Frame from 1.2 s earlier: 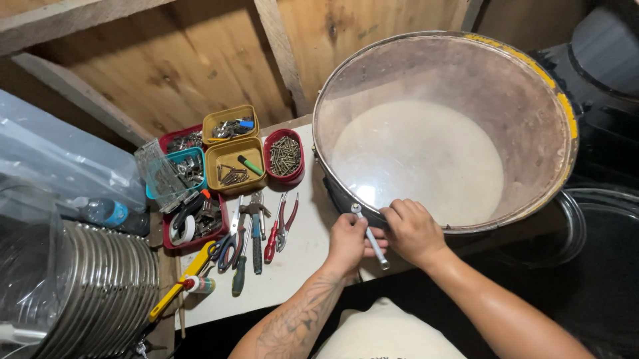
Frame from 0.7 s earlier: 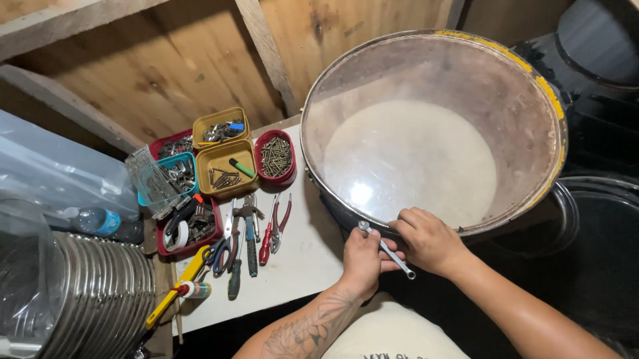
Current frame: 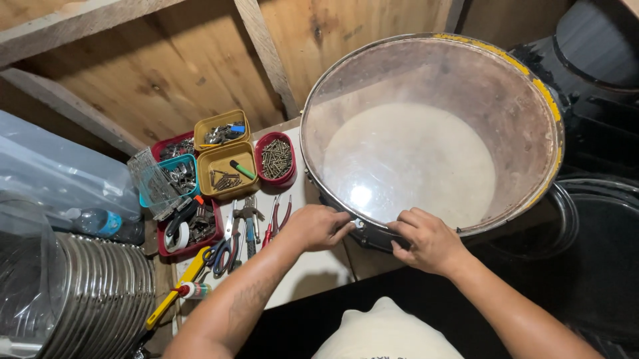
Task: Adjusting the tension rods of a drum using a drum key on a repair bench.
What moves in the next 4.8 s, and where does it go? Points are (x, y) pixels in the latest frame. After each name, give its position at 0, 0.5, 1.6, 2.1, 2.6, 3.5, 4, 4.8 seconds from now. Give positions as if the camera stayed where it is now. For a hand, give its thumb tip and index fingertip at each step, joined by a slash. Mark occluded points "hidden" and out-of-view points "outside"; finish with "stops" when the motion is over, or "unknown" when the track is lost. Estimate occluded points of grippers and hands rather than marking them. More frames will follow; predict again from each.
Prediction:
silver socket wrench (drum key): (351, 224) (374, 256) (353, 231) (382, 253) (351, 225) (380, 256) (353, 223) (383, 249)
left hand: (354, 226)/(339, 227) (368, 237)/(371, 236) (358, 243)/(360, 243) (369, 233)/(373, 238) (354, 227)/(339, 227) (371, 233)/(375, 240) (355, 225)/(339, 224) (368, 229)/(375, 232)

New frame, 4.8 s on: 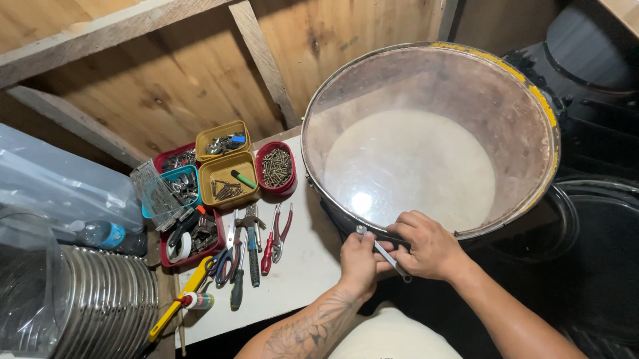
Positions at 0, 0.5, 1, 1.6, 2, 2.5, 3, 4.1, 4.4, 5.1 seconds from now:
silver socket wrench (drum key): (384, 254) (354, 232) (344, 223) (370, 262) (386, 253) (367, 264) (355, 234) (307, 312) (301, 303) (311, 301)
large drum with clear head: (430, 145) (429, 145) (429, 146) (430, 145) (430, 145) (430, 144) (430, 146) (431, 153) (416, 170) (397, 153)
left hand: (369, 235)/(376, 237) (357, 236)/(351, 244) (345, 227)/(337, 230) (364, 236)/(367, 243) (368, 233)/(375, 236) (364, 238)/(370, 242) (356, 238)/(357, 245) (312, 313)/(306, 318) (306, 306)/(300, 312) (315, 304)/(311, 307)
right hand: (402, 248)/(388, 231) (399, 250)/(388, 234) (399, 248)/(391, 235) (399, 246)/(389, 233) (398, 246)/(389, 232) (403, 247)/(387, 232) (399, 247)/(390, 234) (404, 267)/(402, 242) (439, 282)/(431, 271) (413, 204)/(419, 193)

